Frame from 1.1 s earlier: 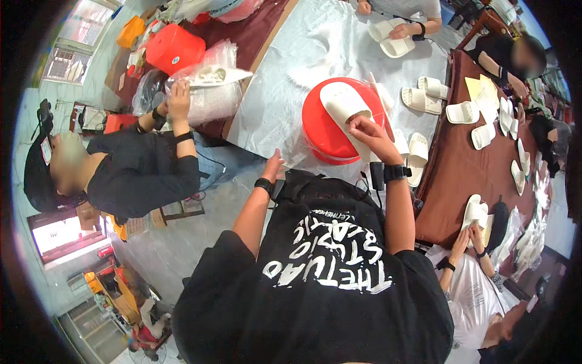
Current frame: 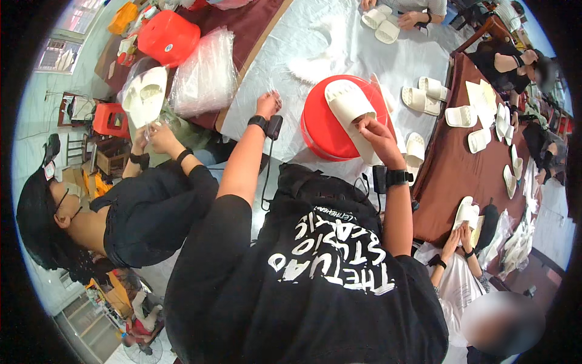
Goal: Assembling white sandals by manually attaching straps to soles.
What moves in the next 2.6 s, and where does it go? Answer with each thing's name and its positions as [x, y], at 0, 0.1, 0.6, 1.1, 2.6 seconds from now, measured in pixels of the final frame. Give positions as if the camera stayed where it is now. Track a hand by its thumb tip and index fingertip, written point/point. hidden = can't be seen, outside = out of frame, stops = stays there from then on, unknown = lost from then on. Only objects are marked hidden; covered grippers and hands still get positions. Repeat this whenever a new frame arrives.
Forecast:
left hand: [276, 91]/[278, 93] [270, 83]/[272, 86] [255, 105]/[254, 104] [266, 199]/[271, 196] [289, 203]/[293, 205]
right hand: [361, 130]/[360, 131] [362, 128]/[361, 129] [368, 127]/[365, 128] [366, 122]/[364, 123] [374, 117]/[370, 117]

